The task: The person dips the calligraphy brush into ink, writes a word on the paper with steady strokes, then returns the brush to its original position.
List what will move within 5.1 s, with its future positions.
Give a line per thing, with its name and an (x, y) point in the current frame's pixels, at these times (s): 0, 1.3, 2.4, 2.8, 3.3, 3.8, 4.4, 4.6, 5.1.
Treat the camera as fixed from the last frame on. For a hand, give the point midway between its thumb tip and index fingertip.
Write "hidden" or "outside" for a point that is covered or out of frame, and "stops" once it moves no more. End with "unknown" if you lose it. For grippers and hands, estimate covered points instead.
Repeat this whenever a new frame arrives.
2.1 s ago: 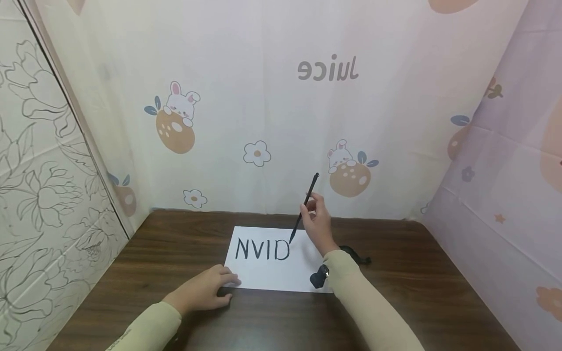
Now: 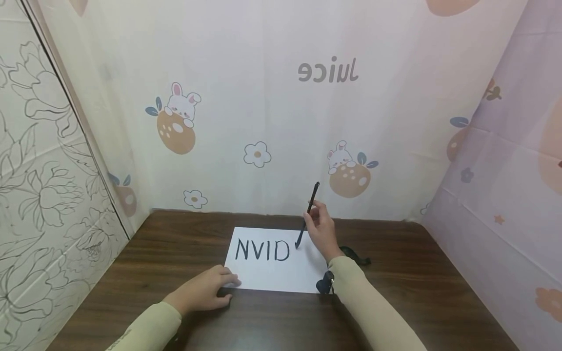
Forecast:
black calligraphy brush: (307, 214) (307, 220) (306, 222) (310, 218) (315, 214) stops
right hand: (315, 209) (315, 213) (315, 213) (318, 208) (324, 207) (330, 206) (331, 206) (329, 206) (326, 209)

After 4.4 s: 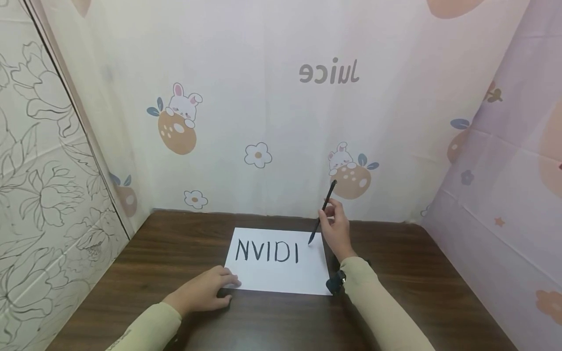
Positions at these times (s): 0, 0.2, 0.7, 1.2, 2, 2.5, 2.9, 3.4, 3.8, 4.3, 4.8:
black calligraphy brush: (322, 212) (322, 213) (319, 214) (317, 217) (314, 221) (312, 224) (313, 222) (322, 214) stops
right hand: (331, 207) (330, 207) (327, 210) (325, 212) (322, 215) (320, 217) (322, 213) (331, 207) (335, 208) stops

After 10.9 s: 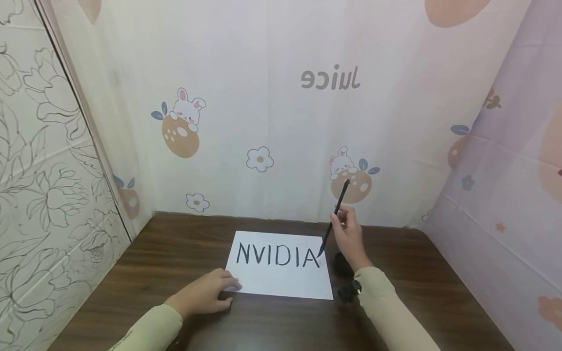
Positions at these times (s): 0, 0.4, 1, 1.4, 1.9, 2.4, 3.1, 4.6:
black calligraphy brush: (334, 217) (340, 218) (351, 218) (360, 223) (366, 242) (365, 258) (364, 262) hidden
right hand: (343, 214) (350, 210) (359, 211) (368, 215) (373, 231) (370, 243) (369, 247) unknown

